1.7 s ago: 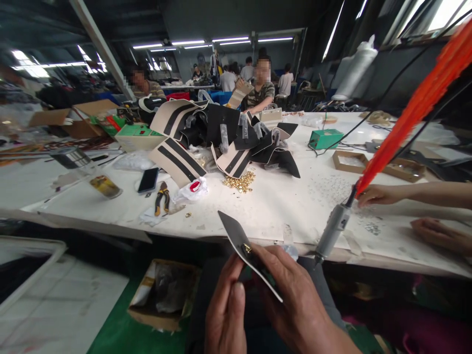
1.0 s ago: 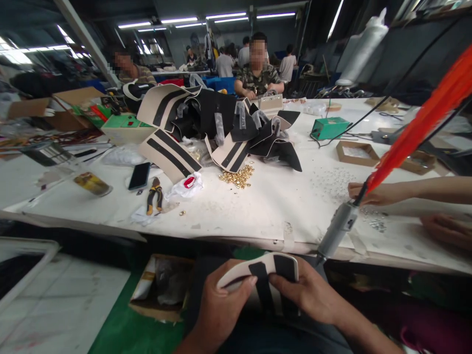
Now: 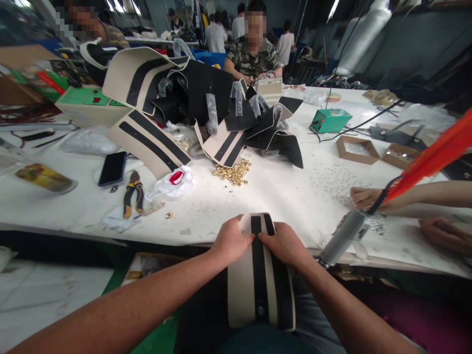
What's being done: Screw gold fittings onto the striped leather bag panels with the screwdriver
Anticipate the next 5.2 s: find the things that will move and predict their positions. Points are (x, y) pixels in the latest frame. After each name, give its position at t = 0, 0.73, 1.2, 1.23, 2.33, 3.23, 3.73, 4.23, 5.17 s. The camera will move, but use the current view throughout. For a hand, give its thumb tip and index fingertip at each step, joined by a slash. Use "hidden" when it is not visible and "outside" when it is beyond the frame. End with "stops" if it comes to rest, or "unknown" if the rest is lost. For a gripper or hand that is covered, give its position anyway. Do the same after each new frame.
black and beige striped leather panel: (260, 271) (257, 257) (254, 259) (253, 260) (254, 275) (252, 270) (254, 272) (257, 274) (253, 272)
gray electric screwdriver: (344, 237) (344, 237) (344, 237) (344, 237) (344, 237) (344, 237) (344, 237) (347, 235) (296, 200)
left hand: (251, 233)/(254, 219) (252, 235)/(256, 224) (253, 236)/(257, 224) (253, 236)/(257, 224) (259, 239)/(259, 226) stops
right hand: (263, 234)/(263, 239) (290, 199)/(294, 191) unknown

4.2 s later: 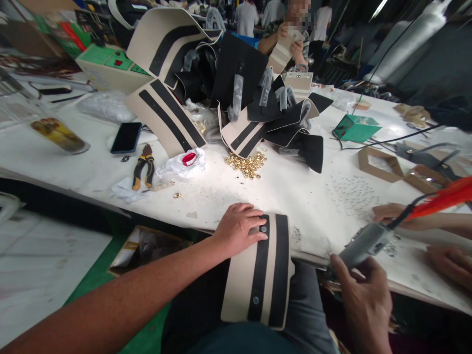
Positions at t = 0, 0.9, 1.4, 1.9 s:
gray electric screwdriver: (360, 249) (322, 202) (315, 204) (304, 205)
right hand: (335, 253)/(347, 258) (280, 203)/(283, 212) (273, 203)/(277, 217) (266, 208)/(273, 218)

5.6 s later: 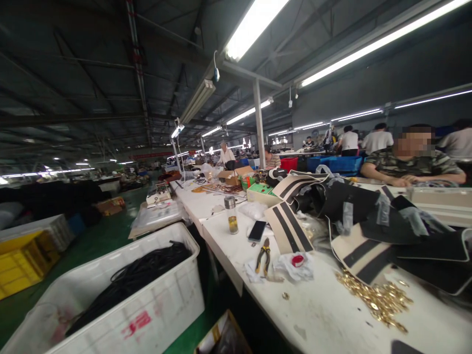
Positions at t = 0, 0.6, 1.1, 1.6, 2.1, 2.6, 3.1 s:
small gold fitting: hidden hidden hidden outside (443, 352) (399, 309) hidden

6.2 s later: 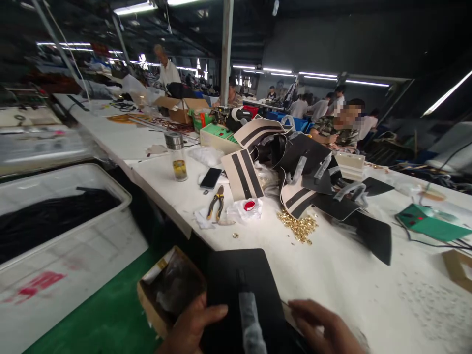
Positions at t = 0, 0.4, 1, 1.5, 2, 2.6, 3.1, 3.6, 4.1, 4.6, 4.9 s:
black and beige striped leather panel: (247, 310) (229, 325) (236, 318) (305, 337) outside outside outside outside outside (320, 352) outside
small gold fitting: (235, 235) (247, 246) (276, 273) (325, 318) (356, 353) outside outside hidden hidden hidden hidden
left hand: (231, 306)/(237, 288) (214, 312)/(224, 295) (220, 310)/(228, 294) (300, 340)/(298, 319) outside outside outside outside (334, 336)/(327, 319) (319, 301)/(321, 291) (314, 296)/(322, 265)
right hand: (294, 312)/(289, 304) (233, 233)/(234, 231) (255, 240)/(253, 241) (327, 325)/(327, 323) outside outside outside outside (352, 343)/(339, 351) (332, 306)/(330, 315) (330, 306)/(326, 307)

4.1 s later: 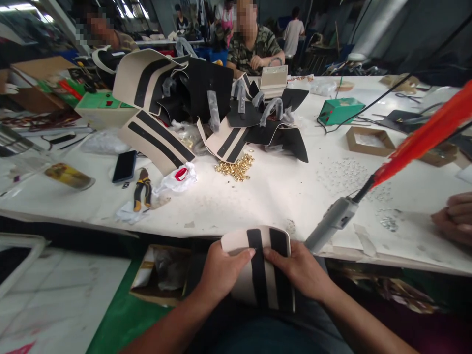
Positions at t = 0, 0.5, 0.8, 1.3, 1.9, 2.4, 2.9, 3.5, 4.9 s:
black and beige striped leather panel: (260, 269) (255, 263) (256, 267) (253, 262) (253, 257) (252, 271) stops
left hand: (254, 250)/(253, 240) (251, 228)/(253, 219) (248, 227)/(248, 199) (250, 228)/(254, 221) (250, 228)/(253, 220) (255, 235)/(255, 223) stops
right hand: (263, 248)/(261, 256) (261, 225)/(261, 233) (261, 226)/(259, 228) (269, 234)/(268, 221) (346, 209)/(341, 203) (341, 228)/(340, 230) (351, 260)/(346, 257) (255, 227)/(254, 231) (299, 235)/(310, 233)

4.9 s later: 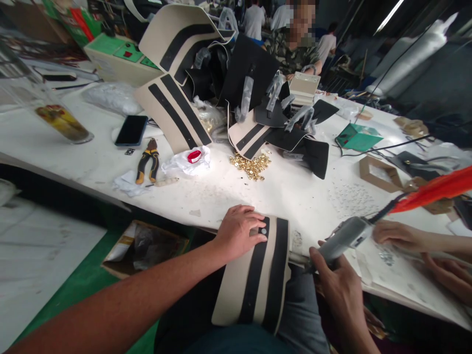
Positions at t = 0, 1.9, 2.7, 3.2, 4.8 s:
gray electric screwdriver: (342, 241) hidden (367, 230) hidden hidden

